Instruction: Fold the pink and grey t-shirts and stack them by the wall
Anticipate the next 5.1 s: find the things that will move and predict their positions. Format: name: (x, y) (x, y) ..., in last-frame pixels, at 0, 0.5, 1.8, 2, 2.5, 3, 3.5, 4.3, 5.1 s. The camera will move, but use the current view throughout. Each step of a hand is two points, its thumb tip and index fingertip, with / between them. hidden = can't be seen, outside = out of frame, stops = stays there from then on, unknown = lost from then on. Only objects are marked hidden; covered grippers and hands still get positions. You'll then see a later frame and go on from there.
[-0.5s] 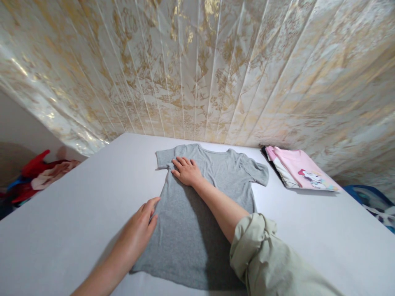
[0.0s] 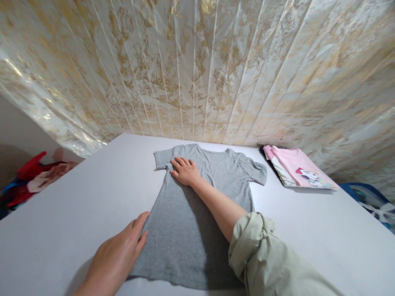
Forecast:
grey t-shirt: (197, 208) (197, 208) (197, 208) (200, 199) (201, 198) (201, 198) (207, 202) (202, 199) (203, 196)
left hand: (144, 230)/(151, 217) (160, 203)/(164, 195) (217, 276)/(228, 246) (238, 289)/(250, 262) (269, 264)/(275, 269) (279, 277)/(285, 261) (205, 183)/(200, 171) (196, 158)/(194, 151) (191, 150)/(182, 145)
right hand: (171, 171)/(172, 161) (171, 171)/(172, 160) (223, 162)/(222, 155) (245, 159)/(241, 154) (255, 180)/(251, 174) (264, 181)/(259, 171) (256, 183)/(253, 172) (233, 191)/(234, 178) (250, 182)/(247, 176)

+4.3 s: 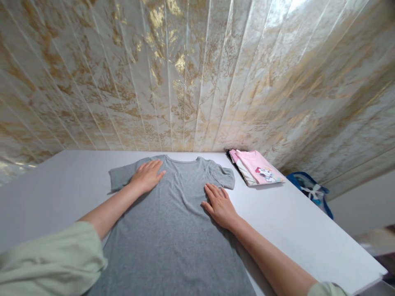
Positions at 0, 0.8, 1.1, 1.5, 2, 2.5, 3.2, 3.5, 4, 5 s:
grey t-shirt: (171, 218) (173, 215) (170, 213) (172, 211) (173, 209) (172, 205) (173, 206) (173, 207) (173, 208) (173, 212)
left hand: (163, 172)/(160, 164) (157, 163)/(147, 158) (181, 176)/(176, 167) (199, 196)/(196, 184) (204, 163)/(207, 162) (208, 165)/(207, 160) (203, 157)/(203, 158) (205, 158)/(203, 161) (208, 160)/(206, 158) (176, 168)/(172, 161)
right hand: (203, 202)/(204, 187) (219, 189)/(215, 183) (232, 183)/(231, 177) (232, 184)/(229, 178) (231, 170)/(228, 164) (232, 169)/(232, 170) (212, 161)/(212, 159) (213, 169)/(210, 165) (214, 187)/(209, 181) (195, 168)/(201, 161)

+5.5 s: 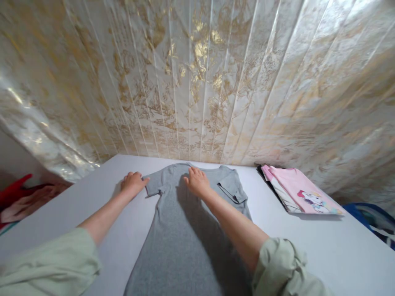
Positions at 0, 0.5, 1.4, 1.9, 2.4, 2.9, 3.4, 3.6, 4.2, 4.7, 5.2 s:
grey t-shirt: (197, 228) (196, 225) (196, 223) (195, 221) (194, 220) (196, 222) (196, 222) (196, 222) (196, 222) (197, 216) (197, 217)
left hand: (149, 177)/(142, 176) (152, 166)/(151, 166) (169, 184)/(168, 185) (172, 166)/(174, 165) (176, 179)/(180, 172) (185, 178)/(183, 171) (191, 181)/(185, 171) (193, 182)/(188, 173) (213, 208)/(216, 202) (241, 195)/(242, 188) (246, 200)/(244, 189)
right hand: (186, 178)/(190, 168) (165, 183)/(171, 173) (190, 174)/(185, 170) (176, 180)/(176, 178) (182, 179)/(180, 175) (225, 181)/(224, 176) (224, 184)/(226, 176) (251, 190)/(248, 184) (249, 215)/(251, 213) (257, 218)/(257, 218) (268, 254)/(271, 255)

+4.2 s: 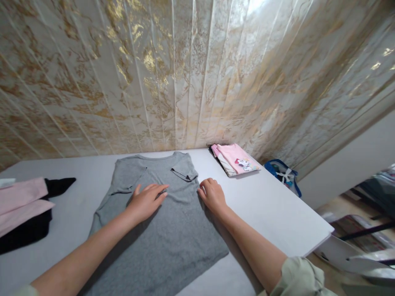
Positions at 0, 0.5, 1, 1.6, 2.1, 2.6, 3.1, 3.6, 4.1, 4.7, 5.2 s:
left hand: (166, 193)/(170, 187) (194, 175)/(196, 169) (198, 178)/(197, 170) (190, 176)/(188, 165) (163, 223)/(167, 207) (169, 249)/(173, 237) (142, 176)/(139, 168) (137, 172)/(128, 167) (137, 165)/(132, 160) (107, 226)/(125, 216) (141, 242)/(148, 223)
right hand: (200, 189)/(202, 187) (206, 189)/(207, 190) (212, 213)/(215, 212) (208, 200)/(206, 197) (179, 185)/(178, 174) (179, 185)/(179, 174) (178, 179)/(178, 172) (174, 168)/(181, 160) (174, 168)/(181, 160) (171, 182)/(168, 178) (196, 246)/(187, 230)

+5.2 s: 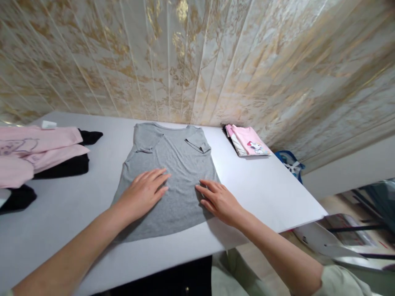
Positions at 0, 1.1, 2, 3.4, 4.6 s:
left hand: (162, 189)/(166, 178) (152, 205)/(154, 186) (153, 179)/(153, 165) (162, 172)/(160, 158) (209, 135)/(202, 137)
right hand: (206, 201)/(198, 189) (204, 228)/(192, 217) (202, 181)/(205, 166) (190, 168)/(194, 156) (208, 146)/(210, 148)

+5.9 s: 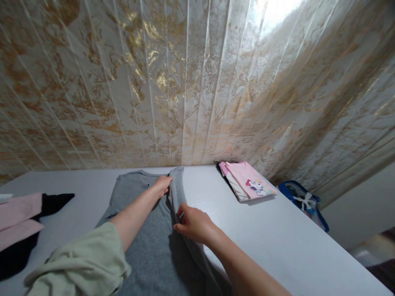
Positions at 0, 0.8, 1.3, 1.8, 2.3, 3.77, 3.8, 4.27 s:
grey t-shirt: (148, 230) (147, 246) (143, 250) (144, 247) (142, 253) (142, 253) (142, 253) (140, 259)
left hand: (177, 175)/(176, 177) (179, 192)/(176, 182) (178, 193)/(181, 188) (175, 196)/(180, 188) (181, 200)/(182, 189) (105, 212)/(107, 211) (97, 218)/(98, 218) (116, 202)/(109, 211)
right hand: (177, 228)/(178, 218) (200, 283)/(205, 271) outside outside (183, 279)/(182, 249) (171, 289)/(168, 261) (168, 292)/(163, 265) outside

